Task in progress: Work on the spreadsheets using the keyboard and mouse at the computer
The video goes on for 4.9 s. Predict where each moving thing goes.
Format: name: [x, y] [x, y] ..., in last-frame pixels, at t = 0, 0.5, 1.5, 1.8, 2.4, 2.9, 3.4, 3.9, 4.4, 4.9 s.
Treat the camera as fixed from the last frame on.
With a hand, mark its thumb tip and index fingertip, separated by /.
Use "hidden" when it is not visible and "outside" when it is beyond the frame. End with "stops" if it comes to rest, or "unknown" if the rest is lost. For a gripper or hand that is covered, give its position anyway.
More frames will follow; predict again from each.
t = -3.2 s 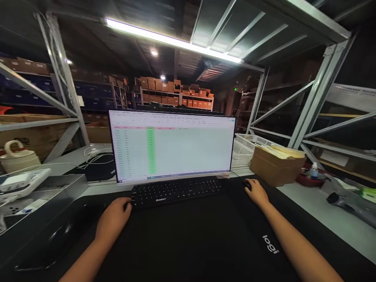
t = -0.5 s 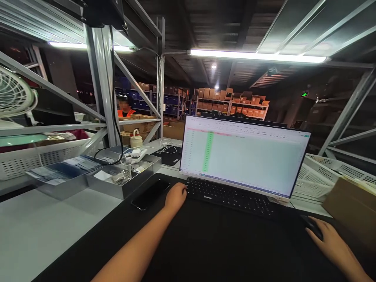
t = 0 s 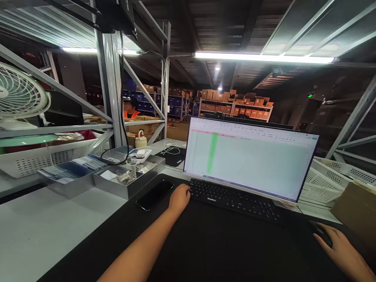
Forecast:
black computer mouse: [321, 233] [330, 236] [330, 235] [330, 235] [329, 232] [329, 233] [328, 234] [330, 239] [325, 236] [327, 234]
right hand: [316, 233]/[312, 219] [327, 237]/[326, 226] [329, 238]/[325, 227] [329, 238]/[327, 227] [325, 233]/[325, 224] [326, 234]/[325, 224] [325, 235]/[322, 225] [323, 237]/[320, 228] [320, 237]/[317, 226] [324, 236]/[320, 224]

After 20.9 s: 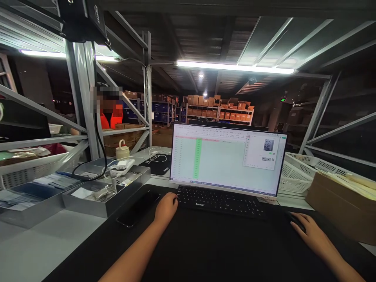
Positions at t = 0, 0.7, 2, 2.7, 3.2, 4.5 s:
left hand: [175, 199]/[178, 199] [175, 199]/[178, 198] [179, 201]/[184, 198] [197, 211]/[193, 200] [193, 209]/[191, 199] [190, 207]/[191, 198]

